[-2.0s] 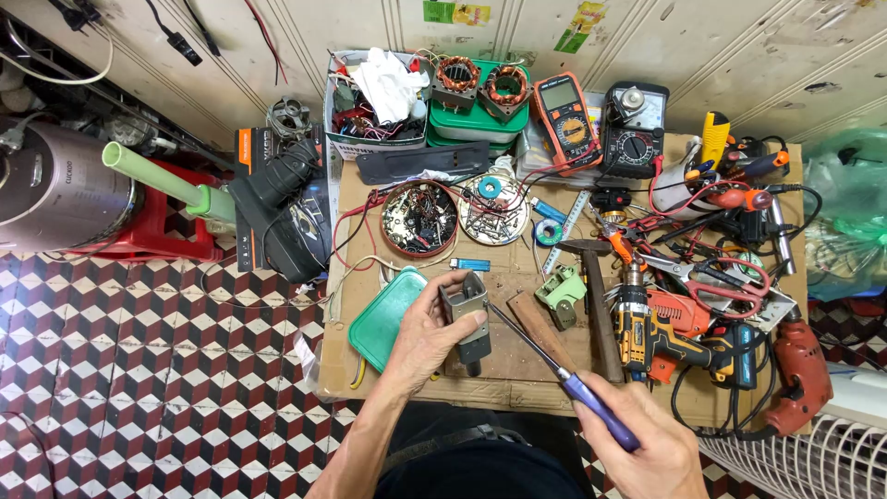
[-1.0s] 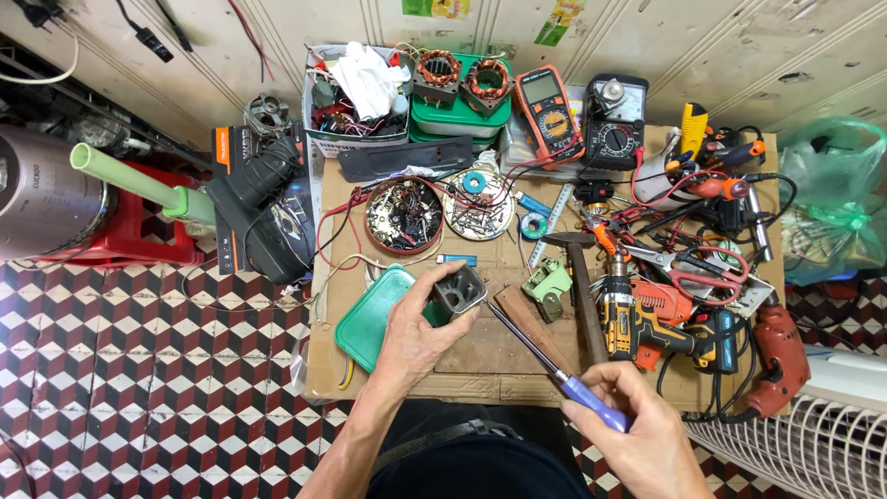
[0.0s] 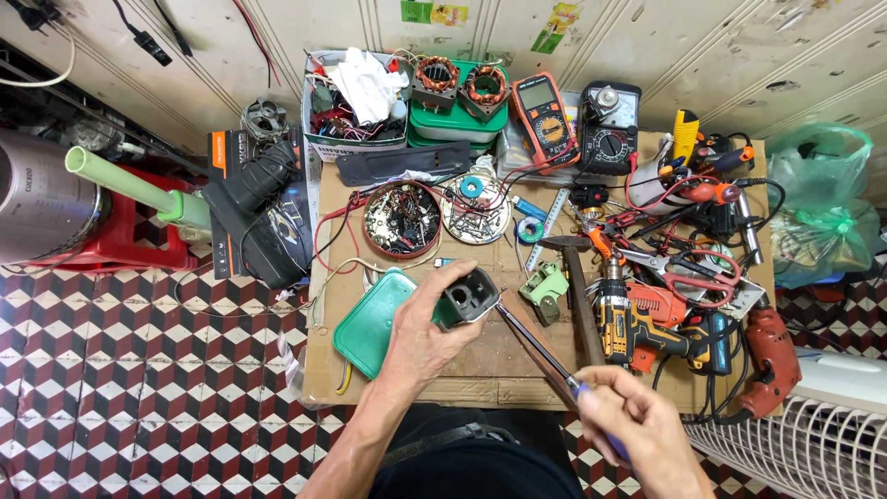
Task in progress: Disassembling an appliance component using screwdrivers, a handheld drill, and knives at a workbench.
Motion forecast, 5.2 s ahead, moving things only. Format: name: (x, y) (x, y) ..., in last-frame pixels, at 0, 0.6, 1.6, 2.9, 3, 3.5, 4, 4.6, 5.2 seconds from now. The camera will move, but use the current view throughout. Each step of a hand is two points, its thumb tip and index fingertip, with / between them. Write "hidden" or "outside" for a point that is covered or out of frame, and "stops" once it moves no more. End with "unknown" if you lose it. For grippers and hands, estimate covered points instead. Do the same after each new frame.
gray appliance housing with metal plate and shaft: (467, 301) (491, 313) (456, 315) (454, 298) (454, 297) (453, 296) (457, 308) (494, 322) (441, 333)
blue-handled screwdriver: (571, 381) (581, 391) (567, 361) (579, 371) (572, 365) (572, 387) (578, 393) (581, 376) (539, 348)
left hand: (479, 320)/(468, 265) (500, 340)/(497, 271) (475, 322)/(469, 267) (475, 314)/(467, 256) (476, 315)/(470, 258) (477, 319)/(473, 264) (479, 339)/(475, 275) (506, 338)/(507, 279) (399, 243)/(442, 257)
right hand: (586, 396)/(583, 396) (598, 404)/(584, 397) (613, 413)/(582, 358) (592, 409)/(589, 360) (597, 405)/(588, 363) (582, 409)/(576, 379) (588, 408)/(582, 369) (581, 399)/(594, 369) (560, 381)/(557, 338)

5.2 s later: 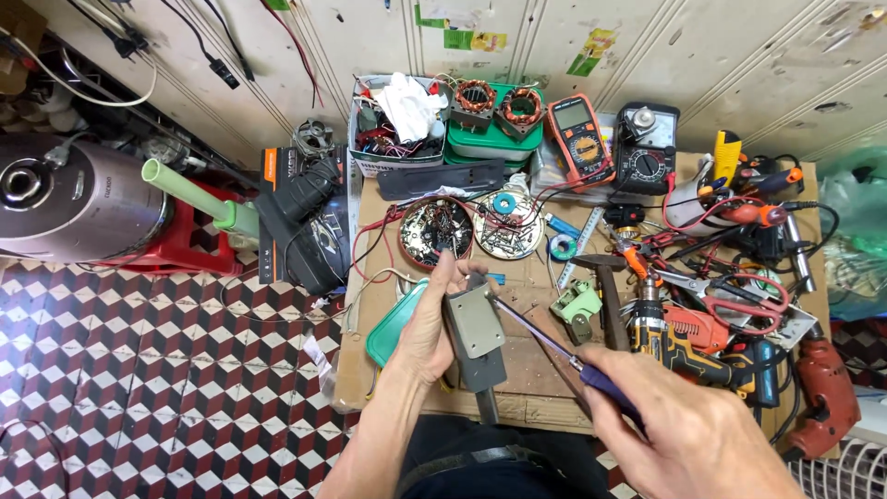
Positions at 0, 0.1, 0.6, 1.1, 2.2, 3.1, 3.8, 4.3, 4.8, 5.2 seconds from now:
gray appliance housing with metal plate and shaft: (477, 344) (471, 346) (469, 350) (469, 353) (463, 348) (470, 341) (500, 357) (527, 380) (465, 339) (455, 335)
blue-handled screwdriver: (575, 363) (577, 359) (573, 387) (573, 385) (584, 381) (595, 391) (620, 399) (602, 386) (577, 383) (573, 395)
left hand: (441, 254)/(480, 270) (428, 254)/(474, 270) (418, 257)/(469, 279) (426, 262)/(474, 282) (482, 287)/(495, 306) (486, 296)/(499, 284) (494, 305)/(521, 318) (524, 340)/(550, 315) (431, 252)/(493, 287) (422, 262)/(485, 301)
right hand: (597, 398)/(594, 354) (600, 397)/(602, 351) (591, 419)/(598, 372) (592, 420)/(589, 376) (639, 445)/(606, 385) (613, 420)/(614, 380) (618, 412)/(630, 374) (602, 394)/(603, 361) (635, 450)/(611, 390) (623, 455)/(596, 397)

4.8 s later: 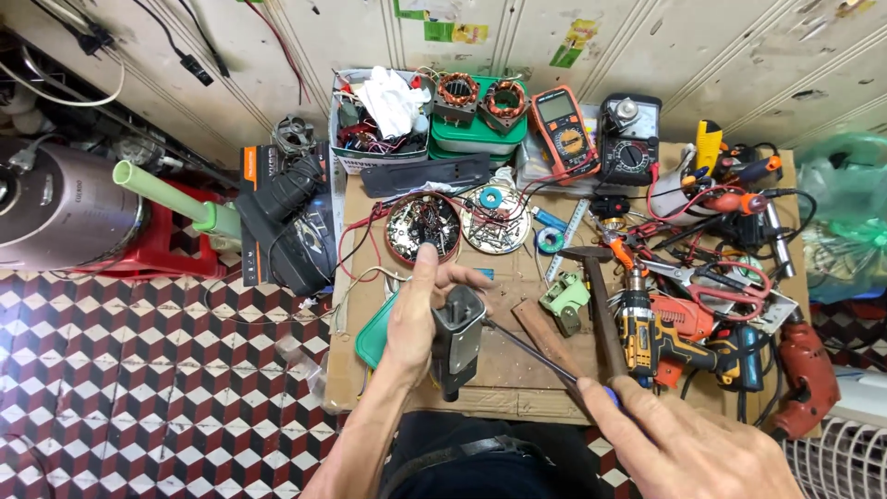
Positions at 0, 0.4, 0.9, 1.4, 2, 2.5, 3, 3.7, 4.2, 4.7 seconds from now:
gray appliance housing with metal plate and shaft: (457, 338) (447, 335) (451, 330) (481, 361) (483, 354) (494, 357) (483, 381) (500, 390) (498, 383) (499, 379)
blue-handled screwdriver: (570, 378) (564, 390) (577, 399) (575, 359) (502, 354) (513, 346) (549, 338) (551, 361) (553, 357) (557, 353)
left hand: (420, 251)/(484, 285) (411, 262)/(476, 299) (415, 260)/(480, 297) (424, 263)/(477, 286) (433, 291)/(483, 305) (480, 333)/(473, 317) (488, 353)/(490, 330) (505, 370)/(507, 341) (523, 406)/(507, 338) (522, 398)/(510, 339)
right hand: (628, 443)/(604, 384) (616, 447)/(589, 391) (595, 434)/(592, 392) (576, 385)/(590, 353) (474, 380)/(515, 348) (489, 368)/(526, 347) (531, 347)/(524, 334) (530, 367)/(528, 371) stops

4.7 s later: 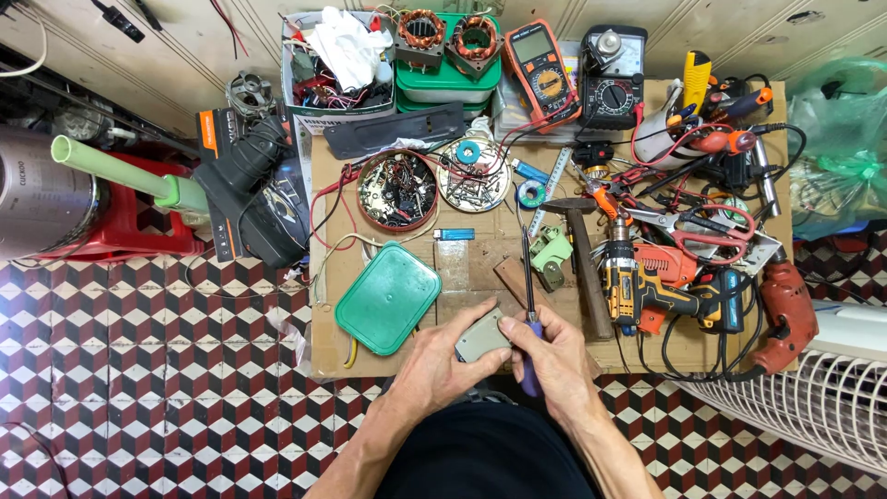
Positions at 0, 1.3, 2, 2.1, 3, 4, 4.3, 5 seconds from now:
gray appliance housing with metal plate and shaft: (481, 340) (477, 335) (446, 315) (443, 310) (436, 298) (452, 316) (451, 321) (445, 322)
blue-handled screwdriver: (531, 313) (540, 287) (492, 277) (492, 272) (488, 306) stops
left hand: (504, 357)/(491, 297) (483, 354)/(460, 308) (437, 287)/(444, 274) (432, 283)/(440, 270) (414, 261)/(450, 268) (436, 285)/(457, 271) (434, 290)/(455, 284) (424, 284)/(456, 281)
right hand: (506, 324)/(509, 331) (478, 334)/(491, 304) (492, 301)/(491, 295) (488, 299)/(492, 292) (499, 257)/(501, 248) (474, 281)/(469, 252) (470, 288)/(464, 257) (459, 290)/(457, 262)

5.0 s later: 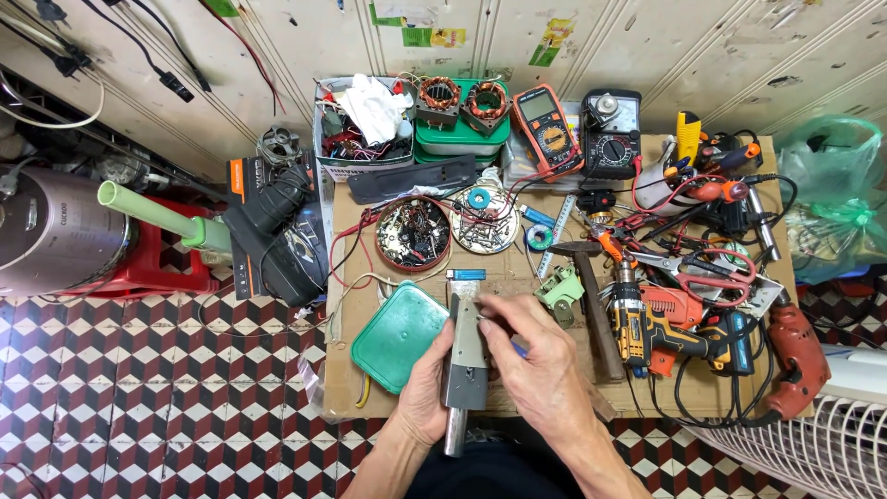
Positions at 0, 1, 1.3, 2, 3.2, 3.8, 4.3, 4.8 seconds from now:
gray appliance housing with metal plate and shaft: (466, 360) (466, 353) (467, 344) (487, 343) (475, 367) (454, 390) (452, 392) (453, 382)
left hand: (445, 323)/(475, 321) (466, 332)/(458, 292) (472, 335)/(446, 292) (516, 365)/(479, 302) (465, 327)/(477, 305) (404, 320)/(468, 315) (408, 321)/(469, 313) (429, 325)/(469, 308)
right hand: (483, 328)/(480, 303) (486, 326)/(494, 282) (490, 330)/(499, 290) (527, 342)/(518, 327) (491, 343)/(493, 331) (456, 344)/(462, 322) (447, 344)/(452, 325) (457, 346)/(460, 327)

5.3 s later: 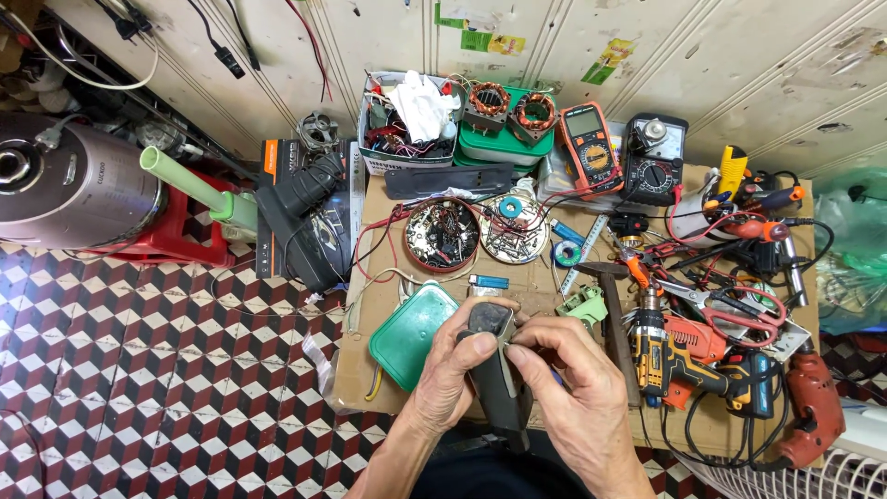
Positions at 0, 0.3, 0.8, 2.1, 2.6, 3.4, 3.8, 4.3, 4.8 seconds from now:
gray appliance housing with metal plate and shaft: (496, 369) (500, 362) (510, 357) (519, 358) (495, 349) (501, 369) (473, 356) (449, 364) (453, 363)
blue-handled screwdriver: hidden hidden hidden hidden hidden hidden (514, 353) (551, 372) (542, 377)
left hand: (488, 338)/(509, 306) (496, 347)/(514, 305) (544, 393)/(527, 314) (552, 386)/(533, 317) (530, 377)/(508, 310) (496, 309)/(517, 315) (455, 292)/(493, 303) (446, 303)/(474, 317) (453, 307)/(473, 323)
right hand: (516, 355)/(522, 343) (526, 356)/(522, 350) (564, 360)/(545, 362) (565, 349)/(550, 373) (544, 342)/(535, 379) (554, 328)/(533, 362) (520, 378)/(526, 356) (573, 408)/(570, 368) (564, 408)/(556, 376)

